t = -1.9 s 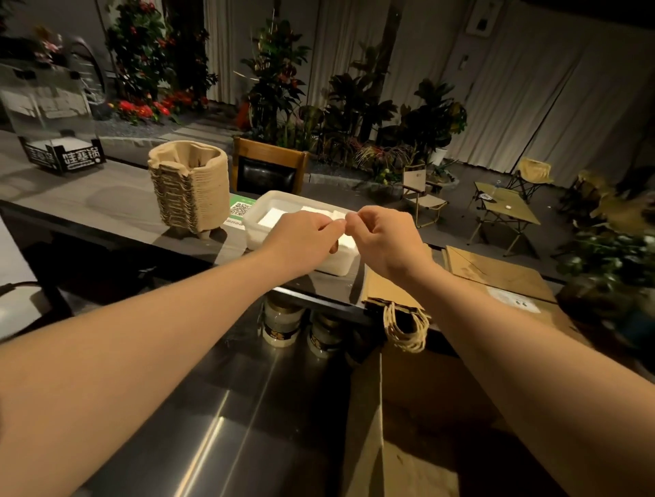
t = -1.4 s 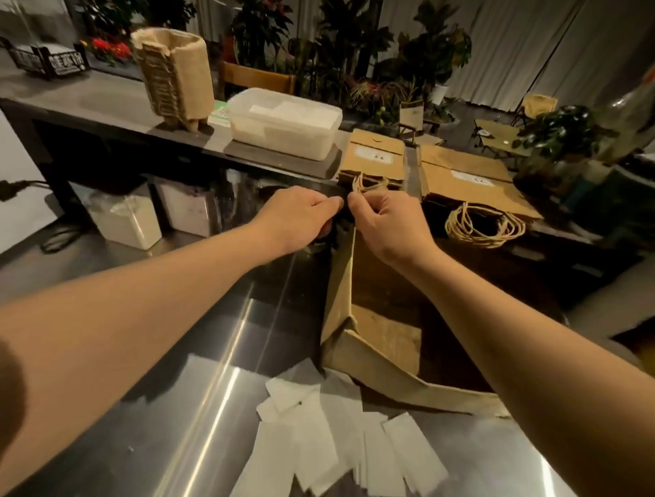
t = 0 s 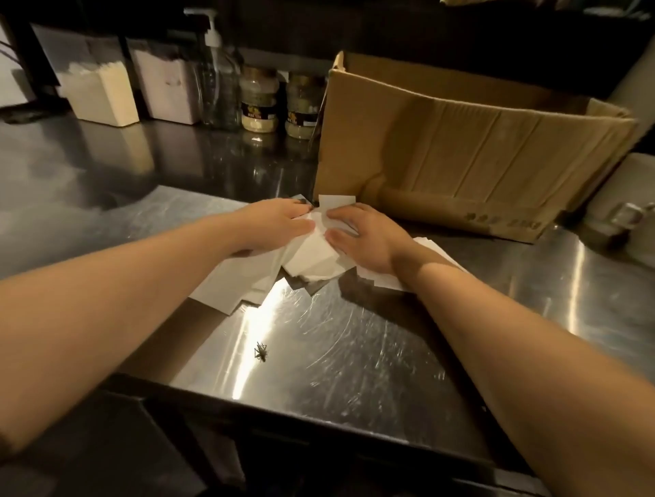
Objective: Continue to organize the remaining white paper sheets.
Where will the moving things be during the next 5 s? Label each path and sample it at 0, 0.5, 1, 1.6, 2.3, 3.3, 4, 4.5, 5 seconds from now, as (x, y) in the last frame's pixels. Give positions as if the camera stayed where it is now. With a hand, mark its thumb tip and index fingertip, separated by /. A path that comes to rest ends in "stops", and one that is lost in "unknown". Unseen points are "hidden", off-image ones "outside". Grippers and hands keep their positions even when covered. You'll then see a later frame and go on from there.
bunch of white paper sheets: (318, 252) (318, 252) (318, 252) (314, 255) (323, 207) (312, 217) (314, 217) (299, 190) (276, 169)
left hand: (315, 221)/(311, 214) (307, 207)/(313, 196) (305, 215)/(321, 216) (309, 215)/(322, 217) (300, 139)/(341, 202) (331, 216)/(345, 208) (331, 217)/(346, 210) (312, 163)/(342, 183) (280, 138)/(314, 152)
right hand: (327, 227)/(325, 212) (342, 211)/(339, 201) (318, 264)/(304, 239) (318, 239)/(304, 234) (346, 190)/(340, 198) (328, 185)/(335, 183) (335, 183)/(337, 173) (353, 174)/(353, 169) (270, 284)/(258, 239)

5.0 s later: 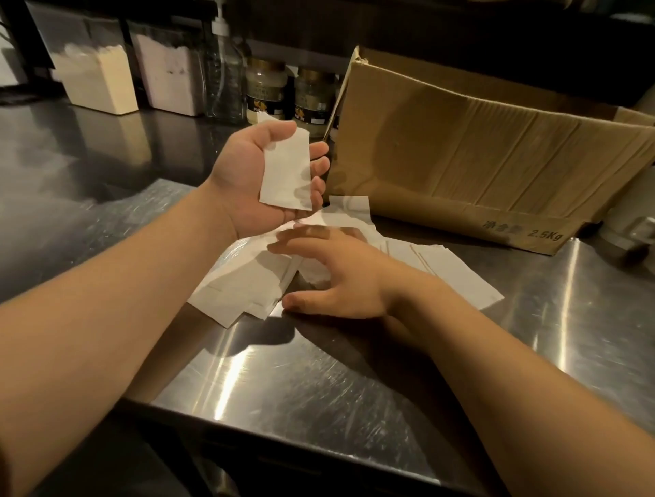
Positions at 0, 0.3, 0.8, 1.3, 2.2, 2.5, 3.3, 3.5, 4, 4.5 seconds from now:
bunch of white paper sheets: (287, 167) (288, 169) (288, 172) (285, 172) (288, 174) (302, 192) (323, 210) (320, 216) (325, 220) (325, 219)
left hand: (298, 132)/(331, 150) (301, 135)/(332, 153) (303, 138)/(331, 158) (301, 141)/(322, 154) (301, 142)/(323, 158) (318, 146)/(354, 165) (343, 206)/(363, 196) (341, 214)/(361, 200) (340, 217)/(363, 210) (335, 227)/(359, 216)
right hand: (281, 292)/(267, 242) (279, 277)/(259, 251) (294, 258)/(289, 251) (363, 211)/(374, 234) (351, 213)/(343, 202) (358, 192)/(350, 184) (349, 178)/(358, 163) (343, 188)/(346, 173) (360, 175)/(361, 178) (375, 166)/(374, 165)

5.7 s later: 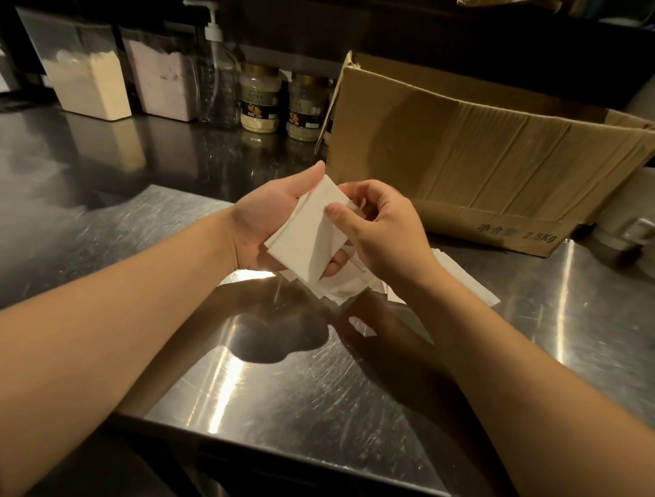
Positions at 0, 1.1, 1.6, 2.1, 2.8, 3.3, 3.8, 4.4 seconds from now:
bunch of white paper sheets: (311, 230) (287, 185) (286, 186) (286, 186) (294, 191) (319, 201) (320, 200) (302, 200)
left hand: (323, 167)/(351, 206) (285, 141)/(329, 171) (282, 141)/(325, 170) (286, 144)/(326, 171) (303, 157)/(330, 172) (297, 138)/(349, 179) (295, 135)/(350, 186) (318, 161)/(336, 185)
right hand: (329, 203)/(336, 191) (356, 196)/(352, 199) (318, 257)/(334, 257) (352, 227)/(358, 232) (368, 175)/(368, 177) (344, 189)/(338, 192) (340, 199)/(340, 208) (354, 199)/(355, 206)

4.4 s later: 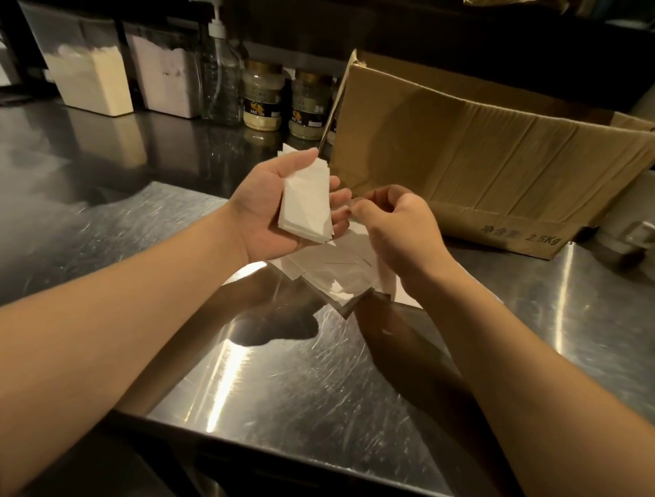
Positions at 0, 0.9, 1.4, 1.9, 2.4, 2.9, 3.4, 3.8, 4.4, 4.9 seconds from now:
bunch of white paper sheets: (306, 199) (296, 195) (297, 196) (293, 191) (292, 192) (300, 199) (326, 201) (310, 191) (302, 189) (301, 190)
left hand: (323, 159)/(341, 184) (308, 158)/(332, 181) (310, 161)/(333, 182) (304, 153)/(328, 172) (302, 155)/(327, 174) (310, 159)/(345, 172) (293, 133)/(354, 177) (302, 146)/(334, 172) (295, 145)/(324, 171) (296, 144)/(325, 170)
right hand: (359, 199)/(359, 205) (343, 233)/(360, 223) (343, 230)/(358, 209) (384, 183)/(387, 182) (344, 232)/(353, 224) (357, 192)/(352, 189) (337, 198)/(339, 203) (364, 201)/(361, 206) (317, 262)/(351, 255) (335, 258)/(349, 258)

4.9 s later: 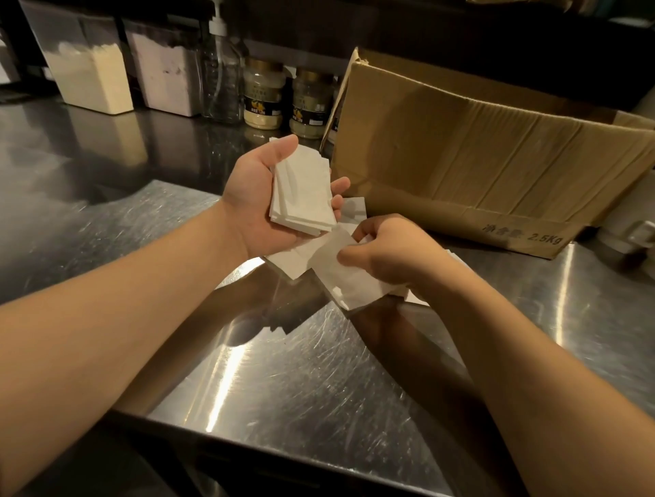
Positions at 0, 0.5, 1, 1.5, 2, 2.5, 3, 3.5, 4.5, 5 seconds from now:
bunch of white paper sheets: (303, 189) (306, 201) (326, 211) (321, 209) (320, 211) (332, 208) (332, 212) (332, 214) (331, 215) (323, 213)
left hand: (298, 143)/(327, 169) (311, 158)/(339, 177) (342, 216)/(354, 194) (329, 190)/(346, 190) (336, 175)/(356, 191) (308, 137)/(360, 183) (346, 178)/(364, 192) (343, 178)/(360, 193) (345, 182)/(360, 195) (339, 177)/(360, 190)
right hand: (337, 257)/(351, 257) (377, 169)/(362, 178) (357, 189)/(360, 188) (349, 208)/(358, 211) (347, 209)/(356, 211) (351, 197)/(352, 202) (386, 214)/(394, 220) (381, 272)/(399, 274) (405, 249)/(408, 252) (415, 193)/(413, 199)

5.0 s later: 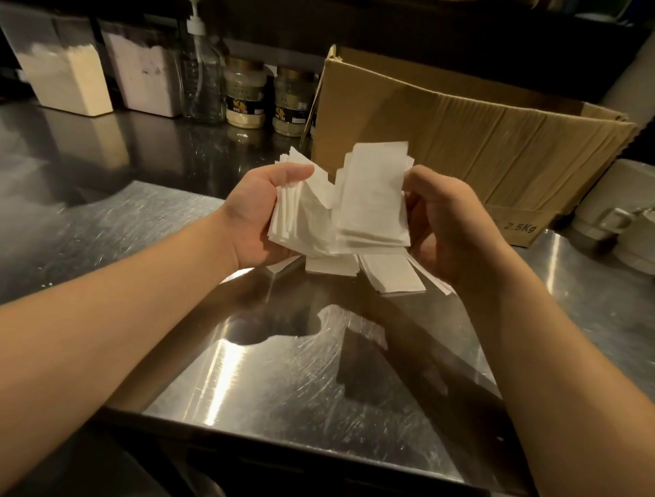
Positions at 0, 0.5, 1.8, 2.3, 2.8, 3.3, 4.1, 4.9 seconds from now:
bunch of white paper sheets: (302, 208) (321, 220) (388, 272) (372, 240) (340, 222) (336, 225) (354, 244) (353, 242)
left hand: (315, 172)/(338, 185) (322, 166)/(351, 197) (383, 280)/(385, 227) (371, 191)/(414, 215) (342, 179)/(371, 202) (340, 178)/(364, 201) (350, 181)/(385, 214) (357, 181)/(387, 215)
right hand: (389, 185)/(386, 191) (368, 184)/(357, 197) (404, 281)/(415, 242) (385, 214)/(385, 183) (339, 251)/(348, 201) (355, 227)/(348, 210) (377, 209)/(374, 195) (378, 204)/(379, 183)

